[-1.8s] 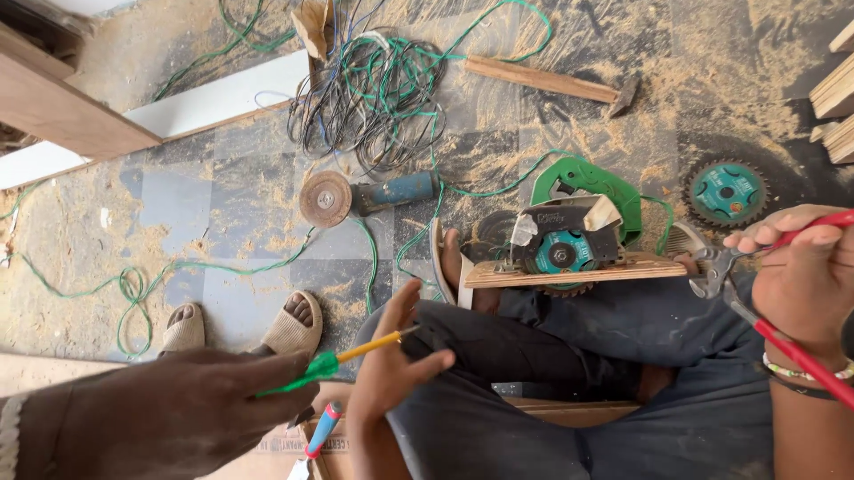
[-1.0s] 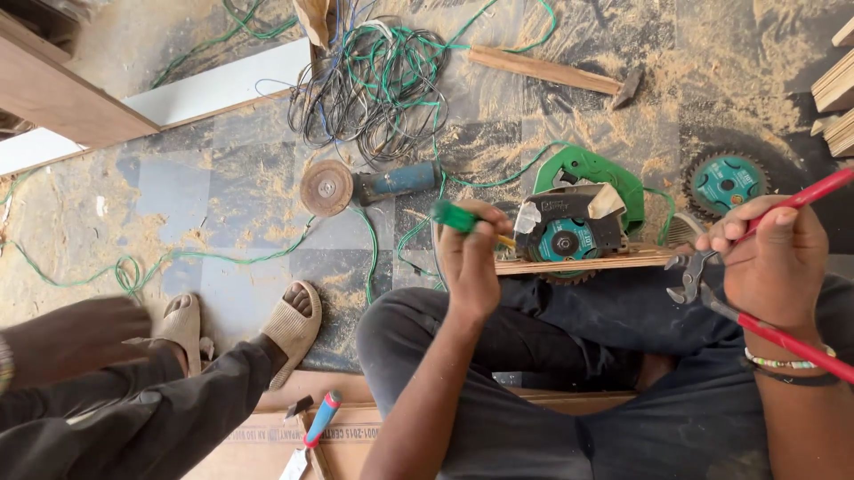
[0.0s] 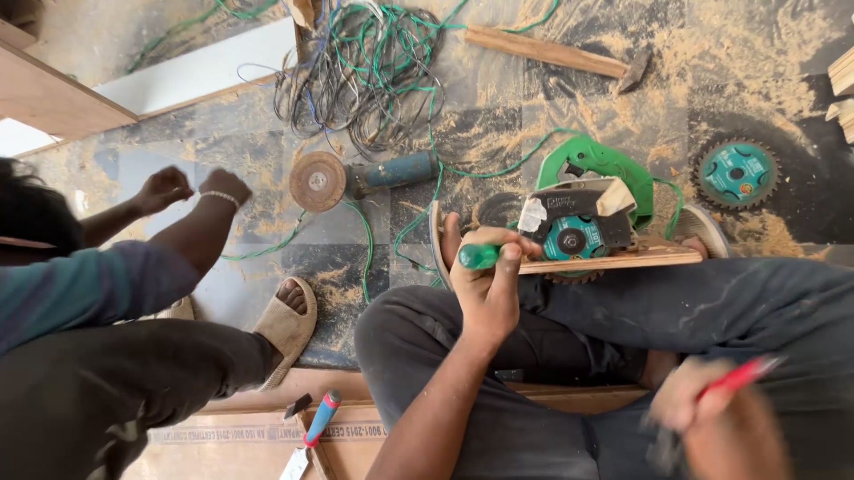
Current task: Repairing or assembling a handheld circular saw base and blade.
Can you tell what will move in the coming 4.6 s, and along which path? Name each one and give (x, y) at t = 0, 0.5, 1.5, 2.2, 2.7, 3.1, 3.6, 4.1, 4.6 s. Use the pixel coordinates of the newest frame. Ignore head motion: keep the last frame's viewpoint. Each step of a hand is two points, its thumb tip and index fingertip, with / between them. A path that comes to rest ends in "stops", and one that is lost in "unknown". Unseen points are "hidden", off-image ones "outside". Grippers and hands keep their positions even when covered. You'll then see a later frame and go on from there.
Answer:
green-handled screwdriver: (486, 255) (481, 255) (473, 281) (509, 278) (542, 284) (532, 277) (535, 278) (519, 273) (516, 271)
red-handled pincers: (714, 397) hidden hidden hidden (643, 478) (688, 477) (622, 475) (739, 336) (594, 246)
left hand: (516, 247)/(516, 242) (511, 246)/(517, 240) (502, 265)/(502, 249) (540, 260)/(541, 241) (588, 274)/(572, 250) (583, 278)/(585, 266) (581, 271)/(586, 265) (560, 253)/(571, 237) (554, 243)/(555, 238)

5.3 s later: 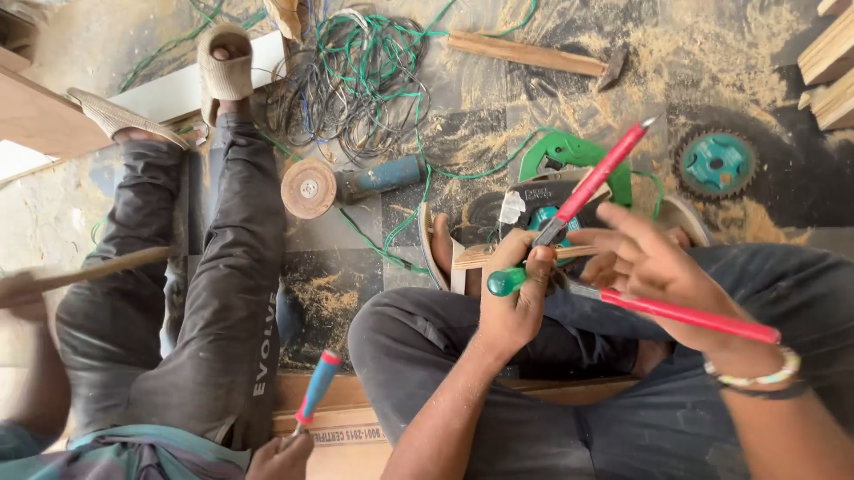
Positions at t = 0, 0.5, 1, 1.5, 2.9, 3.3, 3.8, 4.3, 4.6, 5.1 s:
green-handled screwdriver: (512, 279) (519, 285) (519, 281) (517, 282) (549, 313) (550, 319) (500, 272) (502, 262) (506, 261) (500, 280)
red-handled pincers: (594, 253) (619, 243) (607, 214) (587, 228) (591, 233) (596, 227) (592, 224) (584, 212) (592, 208) (605, 213)
green circular saw with plywood base: (563, 200) (563, 200) (563, 200) (562, 197) (560, 197) (571, 194) (568, 182) (557, 177) (566, 174) (582, 173)
left hand: (543, 245)/(547, 251) (561, 261)/(558, 244) (554, 255)/(523, 202) (548, 255)/(523, 206) (580, 295)/(539, 221) (589, 309)/(537, 228) (530, 237)/(531, 199) (526, 227)/(529, 198) (534, 232)/(522, 199) (529, 261)/(523, 271)
right hand: (628, 289)/(603, 215) (705, 209)/(631, 177) (643, 242)/(662, 136) (598, 263)/(573, 185) (590, 251)/(554, 195) (583, 268)/(568, 181) (588, 254)/(561, 190) (583, 226)/(562, 175) (592, 230)/(575, 169) (599, 240)/(582, 167)

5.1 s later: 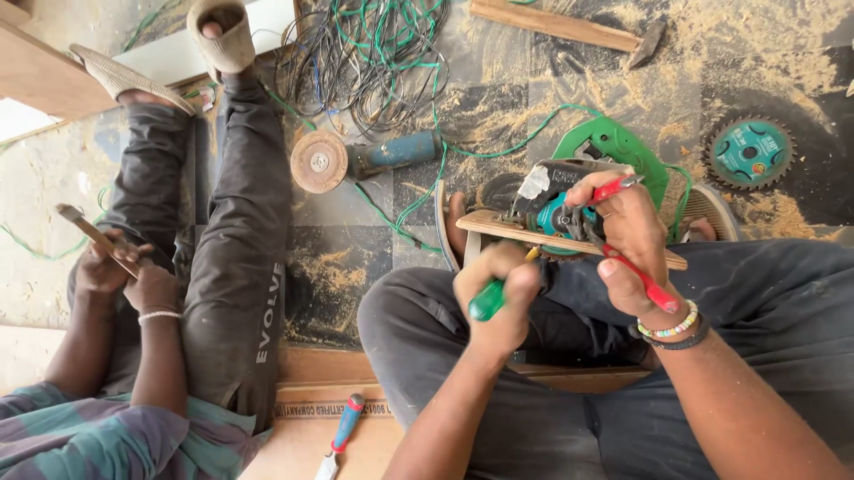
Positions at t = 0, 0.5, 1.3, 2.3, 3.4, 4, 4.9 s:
green-handled screwdriver: (496, 291) (469, 271) (519, 279) (473, 260) (493, 266) (444, 278) (483, 225)
green circular saw with plywood base: (590, 191) (592, 190) (598, 183) (571, 168) (588, 176) stops
left hand: (528, 275)/(521, 283) (447, 295)/(487, 273) (526, 315)/(535, 274) (443, 282)/(487, 265) (470, 283)/(504, 263) (369, 285)/(435, 282) (491, 217)/(496, 210)
right hand: (602, 262)/(591, 180) (612, 259)/(597, 181) (618, 248)/(602, 178) (575, 272)/(563, 196) (599, 253)/(587, 183) (603, 255)/(593, 180) (600, 252)/(593, 176)

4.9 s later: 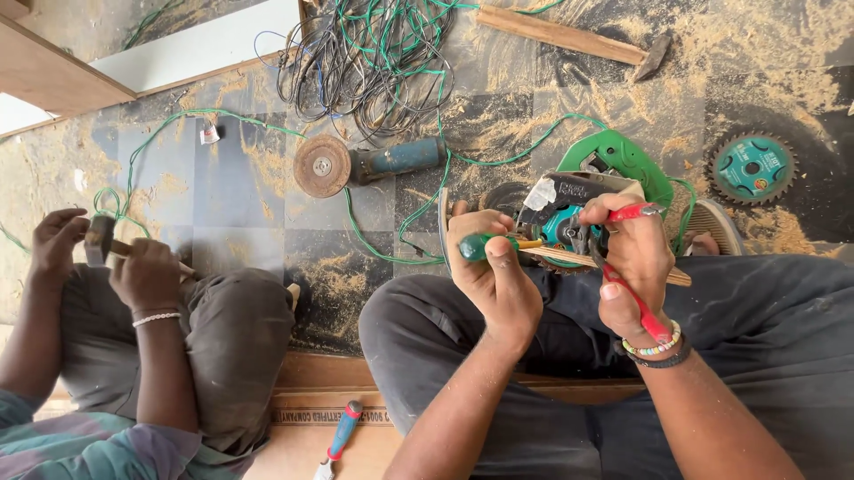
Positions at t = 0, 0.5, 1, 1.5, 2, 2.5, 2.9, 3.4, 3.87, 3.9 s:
green-handled screwdriver: (490, 245) (489, 277) (513, 290) (535, 308) (515, 301) (526, 304) (526, 308) (532, 290) (563, 317) (564, 319)
red-handled pincers: (615, 251) (626, 240) (620, 237) (599, 243) (595, 243) (585, 240) (587, 243) (594, 243) (605, 229) (605, 229)
green circular saw with plywood base: (596, 201) (602, 203) (594, 202) (577, 205) (589, 199) (587, 195) (588, 200) (595, 204) (601, 189) (602, 188)
left hand: (499, 239)/(503, 230) (482, 283)/(508, 275) (511, 304)/(533, 298) (545, 328)/(540, 314) (514, 316)/(540, 306) (525, 315)/(547, 305) (527, 316)/(544, 308) (535, 322)/(550, 293) (586, 396)/(590, 307) (586, 399)/(590, 308)
right hand: (608, 281)/(602, 201) (631, 269)/(606, 198) (629, 265)/(585, 197) (606, 278)/(553, 202) (605, 279)/(543, 227) (597, 288)/(530, 222) (597, 287)/(530, 226) (592, 276)/(550, 210) (605, 249)/(581, 191) (606, 248)/(582, 190)

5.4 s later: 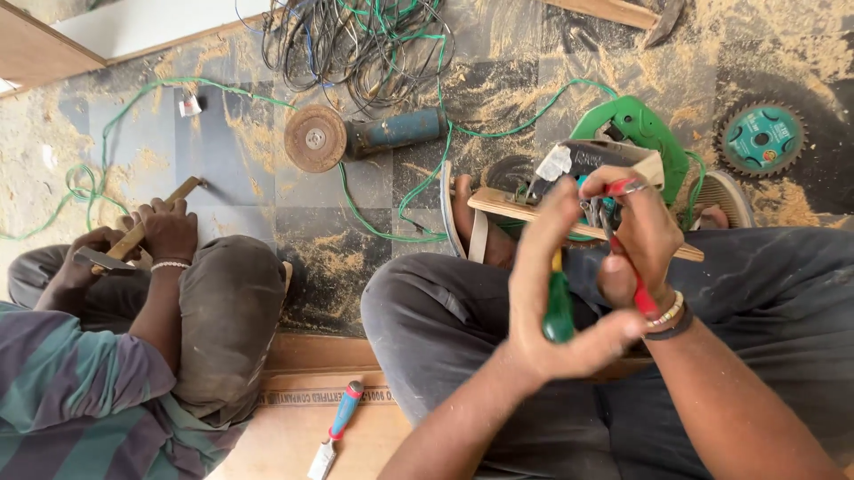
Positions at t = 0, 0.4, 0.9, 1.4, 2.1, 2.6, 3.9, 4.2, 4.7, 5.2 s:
green-handled screwdriver: (558, 287) (587, 309) (585, 291) (598, 294) (600, 290) (542, 277) (493, 260) (493, 260) (476, 240) (468, 235)
red-handled pincers: (618, 233) (616, 249) (618, 245) (621, 257) (632, 261) (644, 212) (660, 182) (722, 156) (639, 296) (604, 303)
green circular saw with plywood base: (607, 171) (600, 171) (607, 172) (611, 169) (618, 176) (616, 184) (586, 177) (586, 176) (575, 177) (573, 179)
left hand: (635, 324)/(573, 216) (681, 336)/(617, 200) (662, 297)/(621, 218) (670, 300)/(625, 239) (671, 303)/(624, 257) (603, 302)/(579, 244) (503, 254)/(499, 223) (496, 259)/(494, 228) (498, 224)/(484, 229) (491, 217)/(478, 224)
right hand: (615, 244)/(603, 178) (584, 214)/(597, 173) (581, 242)/(599, 176) (590, 296)/(593, 205) (601, 275)/(621, 203) (633, 244)/(642, 164) (636, 191)/(623, 129) (757, 126)/(726, 80) (654, 251)/(631, 254) (630, 268)/(617, 265)

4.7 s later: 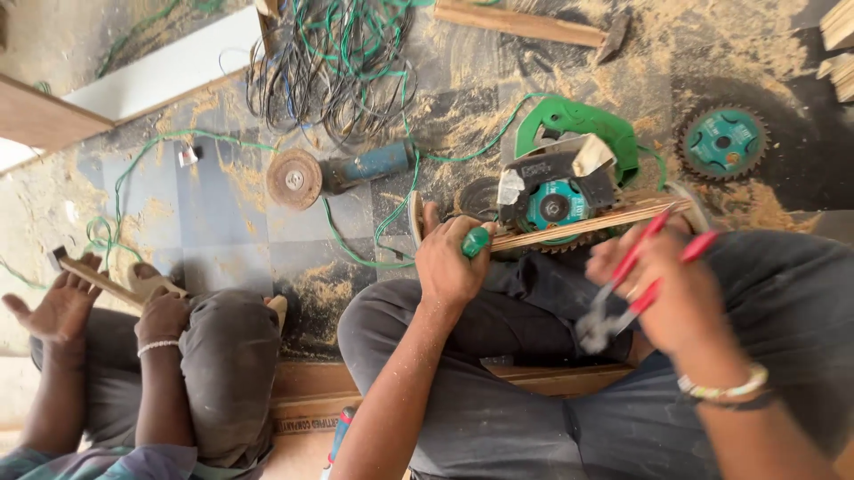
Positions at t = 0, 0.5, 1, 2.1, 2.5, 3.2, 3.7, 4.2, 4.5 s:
green-handled screwdriver: (474, 243) (466, 239) (497, 216) (605, 224) (596, 243) (590, 240) (585, 242) (564, 261) (583, 262)
red-handled pincers: (634, 287) (602, 297) (595, 305) (569, 310) (571, 308) (626, 318) (575, 313) (546, 336) (541, 332)
green circular saw with plywood base: (563, 177) (561, 179) (597, 173) (597, 173) (597, 173) (597, 173) (597, 173) (569, 173) (555, 173)
left hand: (493, 226)/(481, 232) (486, 220)/(475, 227) (509, 182)/(519, 195) (663, 214)/(620, 210) (658, 247)/(610, 232) (642, 241)/(606, 228) (643, 247)/(594, 236) (619, 275)/(581, 263) (613, 273)/(593, 250)
right hand: (645, 243)/(624, 247) (625, 261)/(612, 260) (603, 272)/(588, 270) (553, 287)/(538, 282) (560, 283)/(552, 286) (625, 269)/(608, 259) (572, 262)/(562, 268) (541, 282)/(539, 278) (529, 289)/(531, 272)

